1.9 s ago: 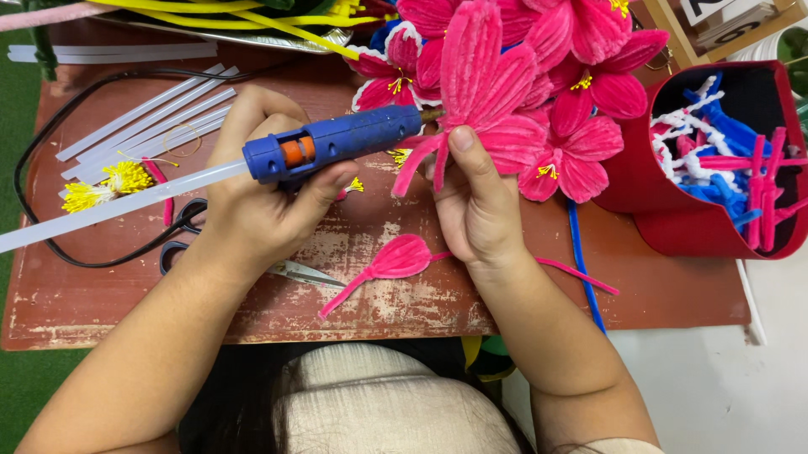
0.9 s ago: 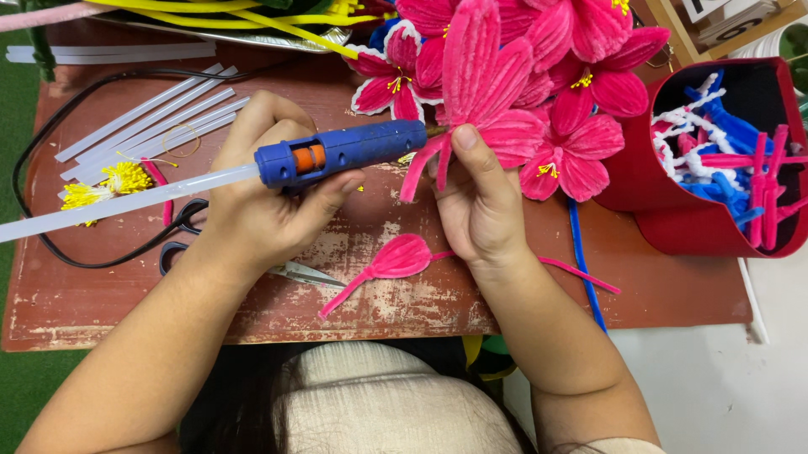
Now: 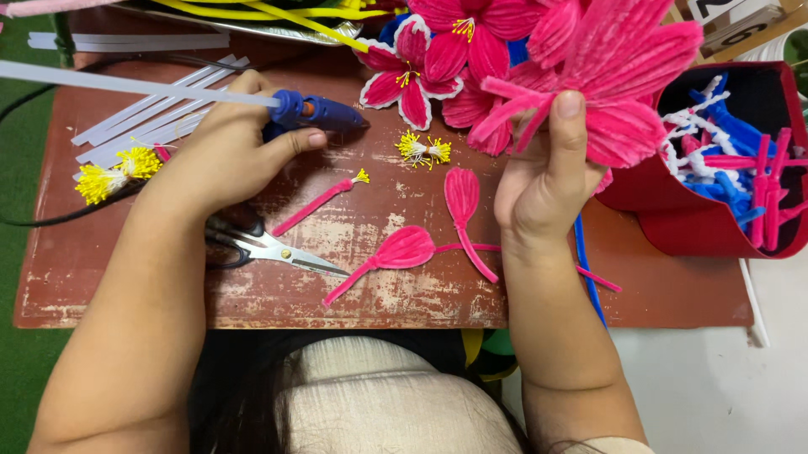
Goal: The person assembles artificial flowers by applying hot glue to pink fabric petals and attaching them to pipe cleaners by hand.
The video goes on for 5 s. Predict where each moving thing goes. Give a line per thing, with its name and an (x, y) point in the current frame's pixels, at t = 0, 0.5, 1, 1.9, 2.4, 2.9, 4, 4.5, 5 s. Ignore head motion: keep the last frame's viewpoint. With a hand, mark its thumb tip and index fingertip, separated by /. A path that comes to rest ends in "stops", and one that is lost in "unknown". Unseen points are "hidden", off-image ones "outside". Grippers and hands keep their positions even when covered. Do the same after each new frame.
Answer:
blue hot glue gun: (309, 113) (280, 110) stops
pink pipe-cleaner flower: (606, 78) (577, 83) (585, 80) (568, 87) (608, 74) (517, 85) (469, 96) stops
single pink petal with stem: (403, 248) (403, 248) (403, 248) (412, 246) (414, 162) (404, 67) (398, 83) (399, 83) (399, 89)
left hand: (321, 137)/(297, 137) (300, 226)/(264, 216) (389, 417)/(380, 422) (396, 271)/(387, 237) (399, 199)/(403, 190) (432, 122)/(428, 57) (439, 122)/(422, 84) (439, 124)/(418, 93) (440, 127)/(415, 97)
right hand: (565, 103)/(606, 77) (541, 116)/(565, 78) (564, 112)/(529, 106) (527, 109)/(565, 76) (570, 97)/(585, 83) (484, 109)/(503, 82) (464, 130)/(489, 92) (461, 132)/(488, 92) (464, 133)/(488, 100)

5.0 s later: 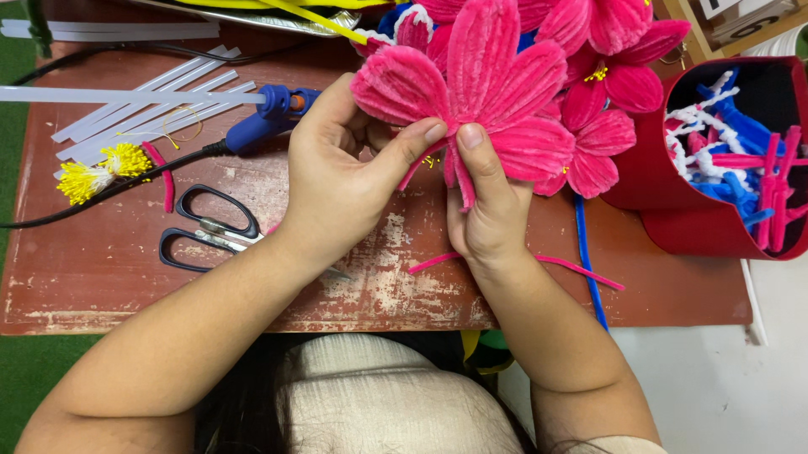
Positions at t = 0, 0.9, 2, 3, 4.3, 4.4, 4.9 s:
pink pipe-cleaner flower: (473, 96) (471, 101) (465, 104) (452, 112) stops
single pink petal with stem: (399, 87) (399, 82) (392, 92) (389, 97) (389, 100) (387, 100) (387, 107)
left hand: (442, 127)/(416, 95) (437, 127)/(427, 110) (428, 129)/(422, 122) (424, 136)/(418, 129) stops
right hand: (466, 132)/(492, 96) (459, 135)/(487, 98) (451, 141)/(479, 102) (443, 145)/(451, 107) (438, 146)/(447, 104) (439, 147)/(447, 103) (437, 149)/(445, 112)

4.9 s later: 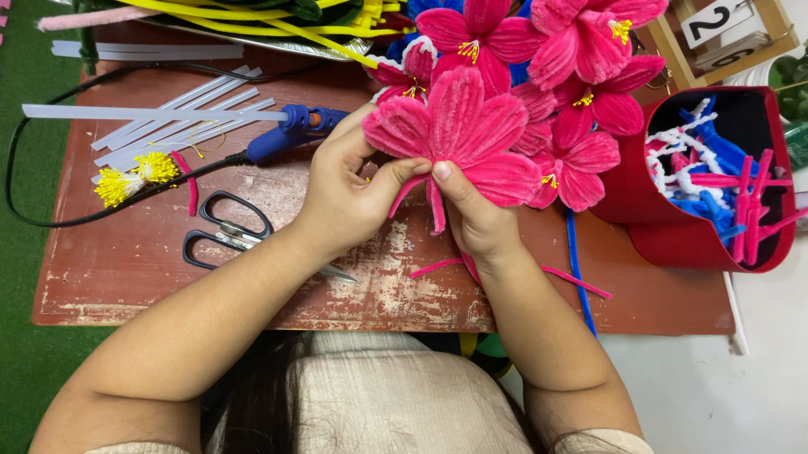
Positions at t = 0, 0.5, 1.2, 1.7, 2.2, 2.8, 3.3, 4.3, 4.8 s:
pink pipe-cleaner flower: (453, 137) (450, 128) (459, 121) (459, 128) stops
right hand: (440, 164)/(447, 131) (446, 160)/(459, 130) (455, 152)/(471, 119) (451, 155)/(471, 119) (446, 158)/(462, 121) stops

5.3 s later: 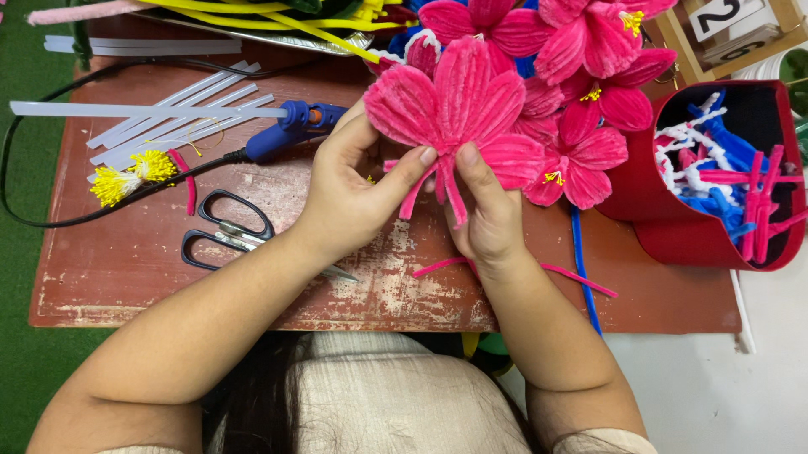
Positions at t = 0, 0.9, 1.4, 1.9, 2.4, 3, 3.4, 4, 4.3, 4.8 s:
pink pipe-cleaner flower: (456, 116) (463, 123) (462, 127) (458, 120) (452, 112) (436, 99) (437, 98) (443, 96) (444, 96) (447, 101)
single pink petal with stem: (403, 106) (416, 111) (415, 116) (408, 106) (400, 97) (370, 89) (365, 98) (370, 108) (371, 108) (376, 112)
left hand: (430, 146)/(425, 124) (434, 149)/(427, 147) (435, 154)/(431, 147) (431, 146)/(427, 131) (424, 138)/(420, 111) (414, 130)/(405, 104) (416, 138)/(408, 123) (422, 145)/(416, 127) (424, 143)/(421, 128) (425, 139)/(413, 118)
right hand: (464, 150)/(450, 143) (454, 151)/(466, 117) (453, 154)/(464, 119) (463, 148)/(474, 115) (443, 162)/(457, 123) (441, 155)/(448, 129) (449, 146)/(449, 133) (464, 146)/(463, 128) stops

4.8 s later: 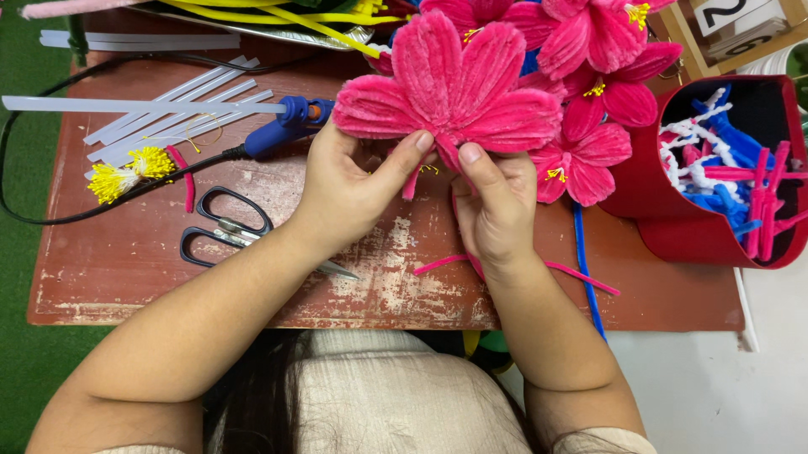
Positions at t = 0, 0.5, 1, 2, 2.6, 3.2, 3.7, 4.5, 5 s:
pink pipe-cleaner flower: (448, 97) (458, 96) (452, 102) (458, 107) (420, 138) (418, 143) (416, 147) (424, 153) (485, 96)
single pink petal with stem: (376, 108) (391, 103) (390, 99) (366, 115) (347, 146) (351, 152) (356, 157) (359, 156) (423, 75)
left hand: (425, 136)/(413, 115) (431, 143)/(418, 107) (427, 141)/(418, 116) (387, 106)/(369, 36) (412, 155)/(400, 125) (413, 159)/(403, 141) (421, 166)/(409, 146) (420, 173)/(406, 110) (416, 134)/(367, 92)
right hand: (466, 150)/(459, 125) (460, 135)/(453, 140) (451, 140)/(468, 98) (458, 143)/(471, 125) (421, 168)/(432, 144) (425, 169)/(449, 160) (423, 170)/(448, 163) (414, 190)/(416, 177) (485, 130)/(512, 88)

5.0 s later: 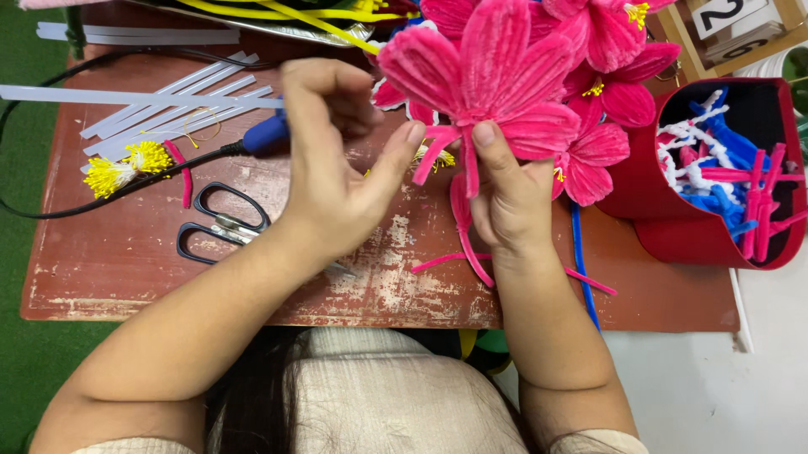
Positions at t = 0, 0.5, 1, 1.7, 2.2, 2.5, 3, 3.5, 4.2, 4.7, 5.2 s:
blue hot glue gun: (269, 130) (269, 130) (269, 130) (269, 130) (269, 130) (269, 130) (269, 130) (339, 129) (386, 65) (415, 112) (466, 147)
pink pipe-cleaner flower: (482, 91) (448, 105) (446, 110) (454, 113) (586, 97) (630, 100) (593, 97) (555, 92) (520, 93) (524, 90) (537, 95)
single pink petal with stem: (420, 69) (381, 107) (384, 105) (395, 103) (540, 60) (590, 60) (552, 59) (519, 46) (486, 53) (492, 47) (502, 50)
left hand: (413, 127)/(364, 84) (430, 134)/(416, 103) (430, 135)/(419, 108) (426, 131)/(421, 119) (411, 118)/(407, 90) (432, 165)/(418, 168) (296, 179)/(227, 146) (327, 141)/(307, 130) (434, 144)/(410, 101) (443, 160)/(427, 163) (429, 215)/(424, 151)
right hand: (482, 126)/(509, 83) (444, 139)/(463, 109) (438, 139)/(447, 125) (440, 138)/(455, 115) (559, 107)/(602, 70) (601, 105)/(651, 74) (567, 116)/(619, 85) (536, 109)/(570, 76) (505, 114)/(528, 85) (504, 109)/(497, 98) (518, 117)/(547, 89)

